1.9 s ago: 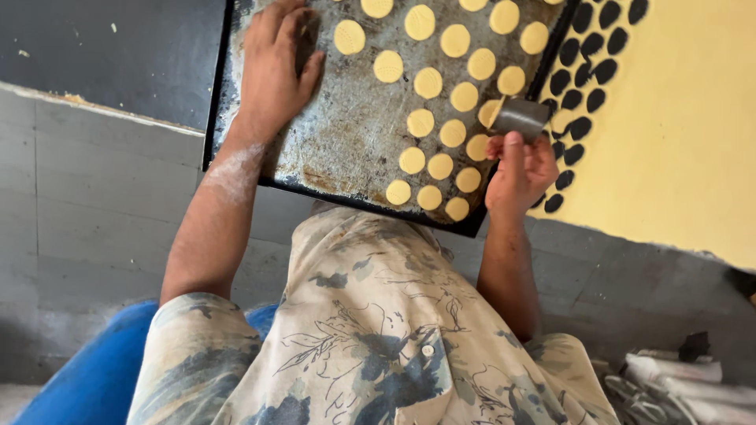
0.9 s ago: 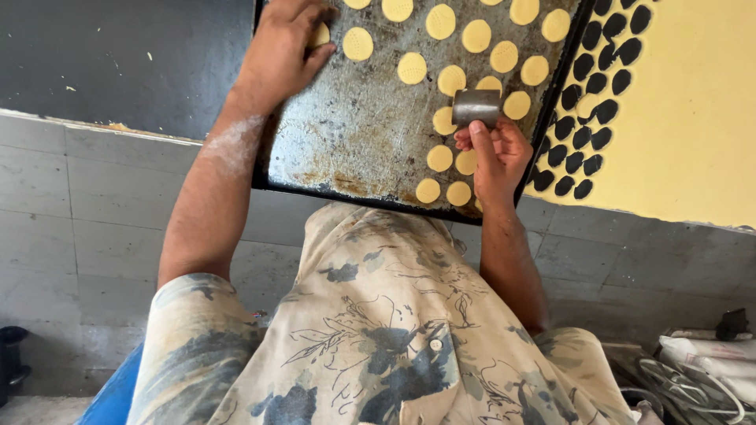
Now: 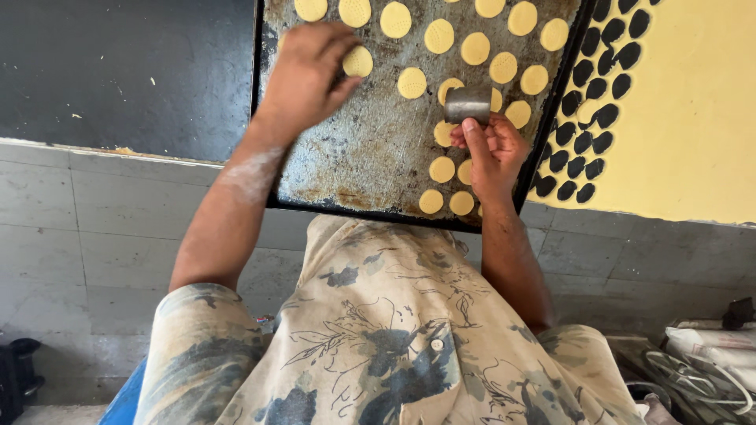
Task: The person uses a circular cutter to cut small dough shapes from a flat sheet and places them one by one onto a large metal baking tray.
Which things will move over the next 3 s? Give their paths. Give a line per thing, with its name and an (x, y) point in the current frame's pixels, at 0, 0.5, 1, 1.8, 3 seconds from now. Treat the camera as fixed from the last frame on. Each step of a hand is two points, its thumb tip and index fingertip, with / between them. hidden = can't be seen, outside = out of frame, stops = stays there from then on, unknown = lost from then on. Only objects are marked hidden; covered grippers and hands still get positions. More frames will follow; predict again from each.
metal circular cutter: (468, 105) (399, 70) (549, 82) (533, 92) hidden
round yellow dough piece: (358, 61) (352, 58) outside stops
round yellow dough piece: (411, 83) (406, 78) (404, 75) hidden outside
round yellow dough piece: hidden hidden (415, 79) (408, 82) outside
left hand: (356, 80)/(351, 40) (358, 71)/(361, 37) (400, 100)/(410, 53) (415, 98)/(429, 64) (400, 20)/outside
right hand: (470, 124)/(467, 118) (402, 95)/(410, 84) (533, 106)/(538, 99) (524, 113)/(532, 101) unknown

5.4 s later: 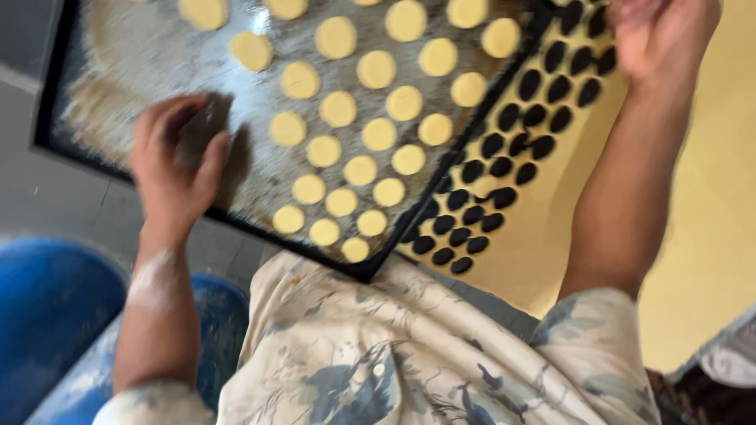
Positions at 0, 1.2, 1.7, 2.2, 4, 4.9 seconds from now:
round yellow dough piece: hidden (207, 124) (213, 127) (283, 108) stops
left hand: (222, 133)/(199, 107) (219, 144)/(204, 111) (240, 130)/(224, 108) (182, 128)/(153, 102) (227, 154)/(210, 138) (202, 141)/(176, 95)
right hand: outside (584, 37)/(585, 66) unknown

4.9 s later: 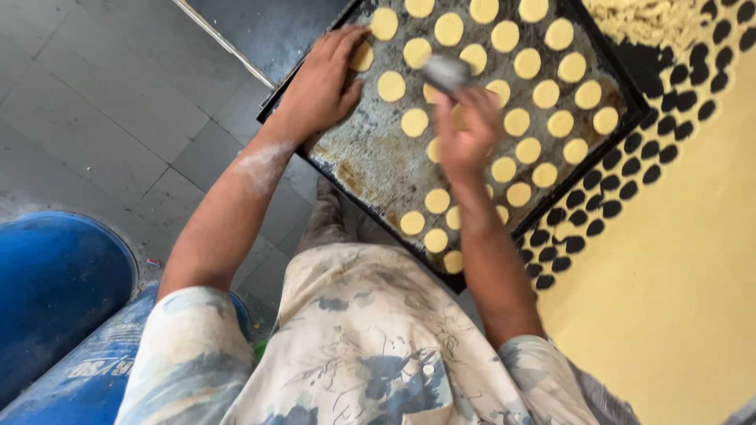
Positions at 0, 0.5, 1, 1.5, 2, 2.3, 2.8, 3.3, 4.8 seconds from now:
metal circular cutter: (445, 73) (502, 231) (569, 278) (672, 206) (696, 164) (710, 141) (731, 106) (494, 162) hidden
round yellow dough piece: (360, 56) (330, 53) (311, 32) (311, 32) hidden hidden hidden hidden hidden
round yellow dough piece: hidden hidden hidden hidden hidden hidden (722, 105) (481, 159) (524, 138)
left hand: (354, 83)/(363, 32) (349, 75)/(352, 45) (389, 139)/(394, 109) (549, 186)/(571, 163) (590, 170)/(602, 150) (580, 162)/(591, 143) (482, 145)/(473, 125) (406, 143)/(390, 104) (455, 140)/(456, 105)
right hand: (439, 93)/(443, 85) (494, 246)/(497, 244) (559, 285)/(558, 279) (658, 217)/(657, 214) unknown

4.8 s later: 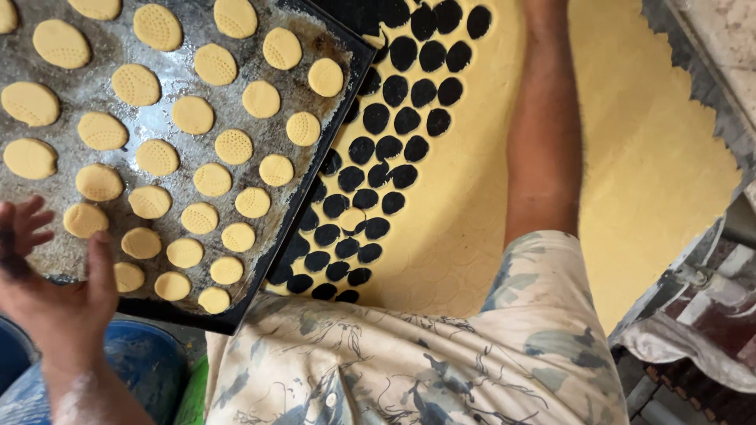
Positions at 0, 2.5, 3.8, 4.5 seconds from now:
metal circular cutter: hidden (328, 125) hidden (277, 132)
round yellow dough piece: hidden (298, 147) (94, 193) (84, 243)
left hand: (94, 236)/(13, 212) (91, 226)/(35, 204) (111, 220)/(85, 209) (124, 236)/(59, 215)
right hand: outside (346, 128)/(347, 128) (566, 28)/(561, 42) (290, 138)/(288, 133)

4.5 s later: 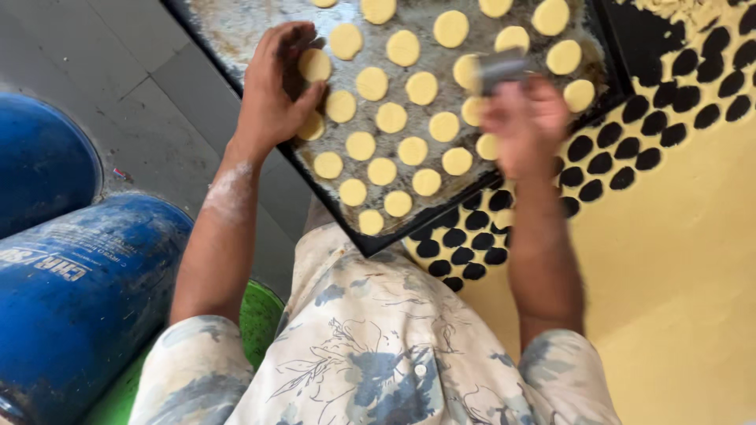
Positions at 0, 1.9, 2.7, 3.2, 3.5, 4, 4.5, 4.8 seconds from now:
metal circular cutter: (501, 71) hidden (345, 88) (445, 244) (489, 315) (492, 350) (496, 331) (491, 331)
round yellow dough piece: (314, 65) (280, 141) stops
round yellow dough piece: (472, 73) (252, 113) stops
round yellow dough piece: hidden hidden (236, 40) (202, 51) (215, 137) stops
left hand: (320, 82)/(303, 30) (269, 46)/(257, 15) (246, 69)/(234, 6) (213, 71)/(212, 32) (294, 177)/(298, 150) (411, 311)/(435, 294) (365, 263)/(373, 245) (283, 209)/(279, 184)

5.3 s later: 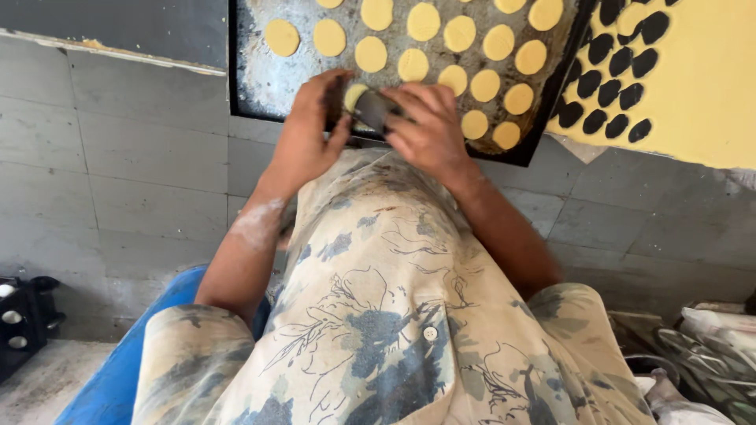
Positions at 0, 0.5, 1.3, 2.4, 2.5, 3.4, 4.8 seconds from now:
metal circular cutter: (371, 106) (534, 99) (638, 63) (479, 60) (497, 64) hidden (544, 43)
round yellow dough piece: (356, 97) (360, 85) (366, 65) (352, 61) stops
round yellow dough piece: hidden hidden hidden hidden (299, 53) (322, 55) (322, 55)
left hand: (347, 117)/(341, 72) (376, 94)/(385, 74) (349, 101)/(348, 74) (317, 81)/(318, 42) (307, 77)/(307, 44) (255, 61)/(253, 31) (237, 52)/(242, 111)
right hand: (389, 128)/(392, 117) (524, 116)/(536, 113) (662, 60)/(651, 72) (475, 83)/(480, 76) (499, 89)/(504, 86) unknown

